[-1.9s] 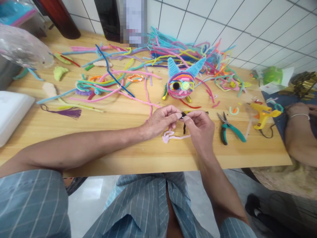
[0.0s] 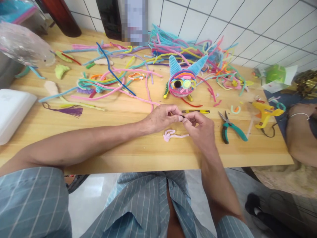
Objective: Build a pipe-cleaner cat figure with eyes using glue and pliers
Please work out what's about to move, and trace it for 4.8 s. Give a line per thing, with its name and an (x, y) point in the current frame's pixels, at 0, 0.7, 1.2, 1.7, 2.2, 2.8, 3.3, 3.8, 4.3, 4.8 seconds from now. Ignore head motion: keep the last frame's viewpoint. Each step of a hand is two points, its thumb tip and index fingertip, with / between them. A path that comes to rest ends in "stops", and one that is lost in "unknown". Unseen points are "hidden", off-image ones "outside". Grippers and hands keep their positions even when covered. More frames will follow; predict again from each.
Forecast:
left hand: (185, 118)/(181, 120) (189, 113)/(179, 115) (188, 113)/(180, 115) (188, 116)/(180, 115) (184, 120)/(180, 120) (187, 115)/(181, 117) (186, 116)/(182, 119) (183, 115)/(182, 118) (185, 117)/(181, 121) (183, 121)/(177, 122)

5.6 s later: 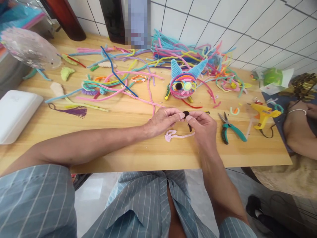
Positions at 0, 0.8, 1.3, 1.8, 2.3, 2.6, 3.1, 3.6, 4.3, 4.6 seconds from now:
right hand: (186, 117)/(187, 115) (187, 118)/(187, 119) (180, 117)/(185, 112) (184, 117)/(188, 115) (185, 119)/(187, 118) (186, 117)/(184, 117) (186, 117)/(187, 117) (185, 120)/(183, 119) (185, 117)/(188, 114) (185, 119)/(185, 117)

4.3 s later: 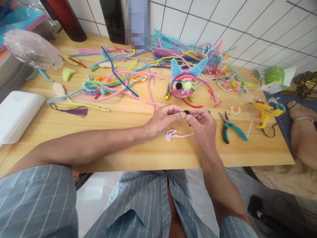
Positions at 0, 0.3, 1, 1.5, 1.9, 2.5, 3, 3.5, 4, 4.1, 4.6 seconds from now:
left hand: (190, 115)/(185, 115) (187, 119)/(183, 117) (189, 113)/(182, 115) (186, 119)/(182, 120) (186, 113)/(180, 116) (188, 112)/(182, 119) (185, 112)/(182, 116) (186, 114)/(182, 119) (185, 115)/(179, 119) (186, 113)/(182, 118) (189, 114)/(183, 122)

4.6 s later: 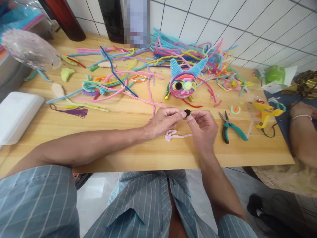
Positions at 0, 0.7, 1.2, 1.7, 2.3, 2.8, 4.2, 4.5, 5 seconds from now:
black pipe-cleaner coil: (187, 113) (185, 116) (185, 116) (184, 116) (187, 115) (190, 126) (199, 129) (192, 125) (181, 117)
left hand: (188, 114)/(182, 122) (186, 124)/(189, 111) (185, 122)/(189, 112) (186, 121)/(193, 112) (184, 112)/(188, 114) (193, 135)/(194, 126) (206, 139)/(199, 127) (197, 133)/(191, 124) (185, 125)/(184, 118)
right hand: (188, 116)/(189, 114) (187, 117)/(189, 113) (186, 118)/(187, 116) (186, 117)/(184, 118) (190, 111)/(187, 117) (195, 122)/(194, 134) (202, 129)/(202, 137) (194, 124)/(195, 131) (188, 120)/(188, 116)

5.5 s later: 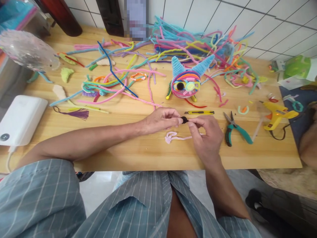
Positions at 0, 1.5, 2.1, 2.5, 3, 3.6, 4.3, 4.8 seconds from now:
black pipe-cleaner coil: (184, 120) (182, 124) (183, 118) (183, 124) (183, 126) (182, 119) (184, 123) (182, 118)
left hand: (187, 124)/(178, 124) (184, 124)/(179, 124) (184, 117)/(179, 121) (182, 124)/(179, 125) (184, 127)/(180, 128) (185, 120)/(177, 123) (187, 124)/(180, 125) (186, 120)/(178, 122)
right hand: (191, 121)/(187, 122) (188, 121)/(184, 121) (187, 122)/(183, 121) (189, 123)/(185, 122) (189, 123)/(187, 123) (184, 124)/(182, 123) (189, 123)/(187, 123) (185, 125)/(182, 121)

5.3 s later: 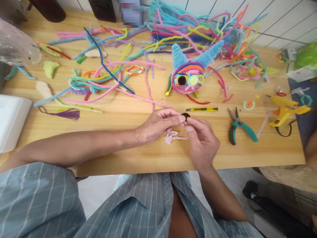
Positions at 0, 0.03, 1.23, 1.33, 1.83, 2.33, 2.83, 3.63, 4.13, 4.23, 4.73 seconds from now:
black pipe-cleaner coil: (186, 117) (186, 117) (187, 119) (187, 120) (187, 121) (188, 124) (188, 121) (176, 119) (185, 121) (185, 122) (179, 119)
left hand: (186, 118)/(182, 121) (187, 119)/(182, 121) (187, 119)/(182, 125) (189, 120)/(183, 126) (187, 120)/(183, 129) (187, 127)/(187, 131) (188, 121)/(181, 126) (175, 121)/(177, 117) (189, 119)/(180, 126) (189, 119)/(180, 126) (185, 123)/(174, 125)
right hand: (187, 126)/(185, 118) (187, 126)/(186, 119) (189, 122)/(191, 118) (189, 122)/(190, 118) (189, 122)/(189, 117) (188, 124)/(188, 121) (191, 121)/(191, 116) (208, 131)/(207, 127) (187, 126)/(185, 118) (184, 124)/(182, 118) (178, 126)/(176, 115)

